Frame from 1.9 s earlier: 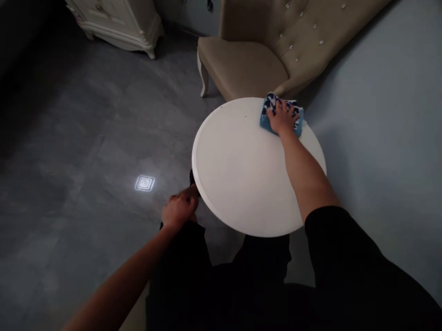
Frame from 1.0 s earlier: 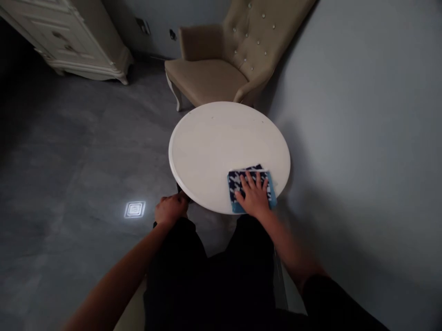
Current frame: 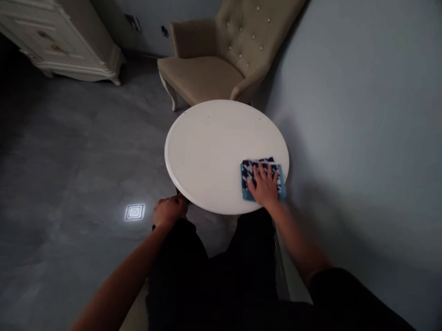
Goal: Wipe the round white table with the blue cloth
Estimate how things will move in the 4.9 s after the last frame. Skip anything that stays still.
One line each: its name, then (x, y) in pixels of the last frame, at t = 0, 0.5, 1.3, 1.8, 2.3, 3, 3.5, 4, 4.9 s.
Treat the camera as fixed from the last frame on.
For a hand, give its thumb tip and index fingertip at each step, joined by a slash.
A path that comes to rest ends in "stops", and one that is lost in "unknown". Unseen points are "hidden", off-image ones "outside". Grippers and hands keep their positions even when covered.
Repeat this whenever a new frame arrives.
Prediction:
blue patterned cloth: (262, 179) (265, 146) (277, 187) (278, 146) (276, 137) (225, 198) (235, 194) (233, 185) (275, 173)
right hand: (247, 180)/(252, 163) (253, 144)/(258, 134) (265, 184)/(270, 170) (269, 141)/(275, 133) (274, 134)/(281, 128) (205, 204)/(207, 185) (216, 198)/(219, 180) (214, 187)/(218, 171) (258, 168)/(264, 159)

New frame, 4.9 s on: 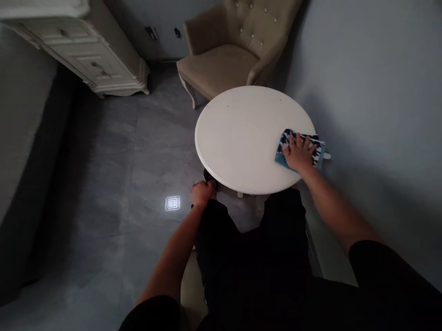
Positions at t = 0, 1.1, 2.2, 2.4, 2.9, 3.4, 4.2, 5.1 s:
blue patterned cloth: (300, 150) (293, 138) (288, 124) (227, 126) (259, 119) (268, 116) (298, 116) (230, 107)
right hand: (281, 147)/(287, 137) (277, 133)/(283, 125) (272, 119)/(278, 113) (211, 127)/(215, 116) (243, 118)/(247, 109) (254, 112)/(259, 104) (283, 110)/(288, 103) (215, 107)/(218, 98)

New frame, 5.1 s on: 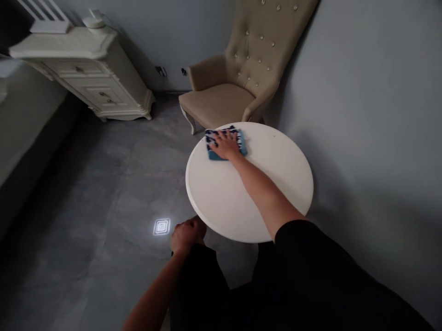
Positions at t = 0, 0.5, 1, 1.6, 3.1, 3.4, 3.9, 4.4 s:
blue patterned cloth: (226, 143) (295, 153) (203, 141) (290, 145) (291, 159) (197, 171) (262, 166) (306, 206)
left hand: (194, 221)/(194, 225) (199, 223)/(199, 225) (198, 218)/(199, 221) (202, 218)/(201, 222) (197, 224)/(197, 227) (194, 224)/(193, 228) (202, 221)/(199, 224) (206, 221)/(203, 225)
right hand: (210, 145)/(214, 135) (283, 143)/(291, 138) (186, 143)/(190, 137) (286, 133)/(290, 137) (277, 153)/(283, 146) (182, 178)/(185, 163) (246, 168)/(250, 155) (291, 207)/(300, 192)

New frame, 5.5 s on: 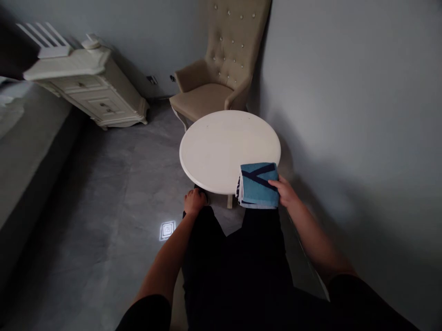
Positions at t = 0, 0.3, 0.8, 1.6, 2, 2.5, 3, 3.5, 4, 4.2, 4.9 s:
blue patterned cloth: (259, 186) (270, 162) (260, 165) (257, 178) (260, 172) (227, 164) (236, 138) (222, 164) (224, 132) (246, 139) (200, 149)
left hand: (201, 194)/(201, 192) (200, 194)/(201, 193) (198, 191)/(198, 193) (198, 188)/(196, 191) (197, 186)/(196, 191) (195, 186)/(194, 191) (195, 186)/(195, 190) (192, 189)/(193, 191) stops
right hand: (266, 180)/(266, 174) (278, 156)/(278, 151) (267, 153)/(273, 144) (248, 179)/(252, 164) (251, 171)/(256, 160) (216, 170)/(216, 158) (224, 137)/(228, 129) (212, 169)/(212, 157) (213, 134)/(217, 126) (235, 138)/(239, 131) (189, 154)/(190, 143)

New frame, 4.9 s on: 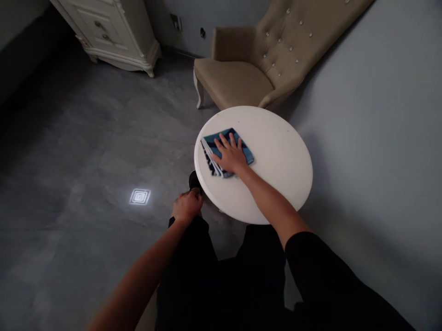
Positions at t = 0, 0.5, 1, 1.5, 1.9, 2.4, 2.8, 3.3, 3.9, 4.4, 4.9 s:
blue patterned cloth: (227, 153) (289, 155) (242, 194) (243, 123) (298, 159) (231, 195) (224, 125) (294, 136) (273, 221) (202, 162) (256, 115)
right hand: (212, 155)/(216, 139) (278, 149)/(284, 141) (226, 198)/(228, 178) (230, 121)/(235, 111) (288, 152)/(295, 146) (216, 201)/(217, 180) (210, 122)/(215, 113) (287, 128)/(294, 125) (262, 219)/(267, 201) (185, 167)/(187, 152) (246, 106)/(251, 103)

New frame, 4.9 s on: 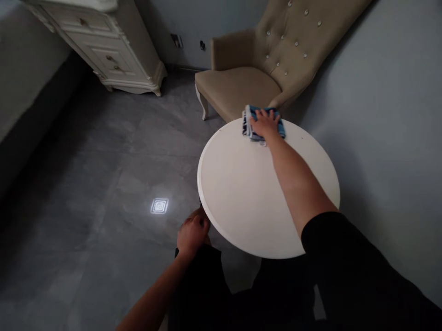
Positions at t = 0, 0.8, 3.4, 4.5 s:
blue patterned cloth: (262, 124) (326, 226) hidden (205, 198)
left hand: (205, 218)/(204, 219) (210, 224)/(206, 226) (203, 230)/(201, 228) (199, 227)/(198, 227)
right hand: (250, 117)/(256, 111) (323, 224)/(339, 215) unknown

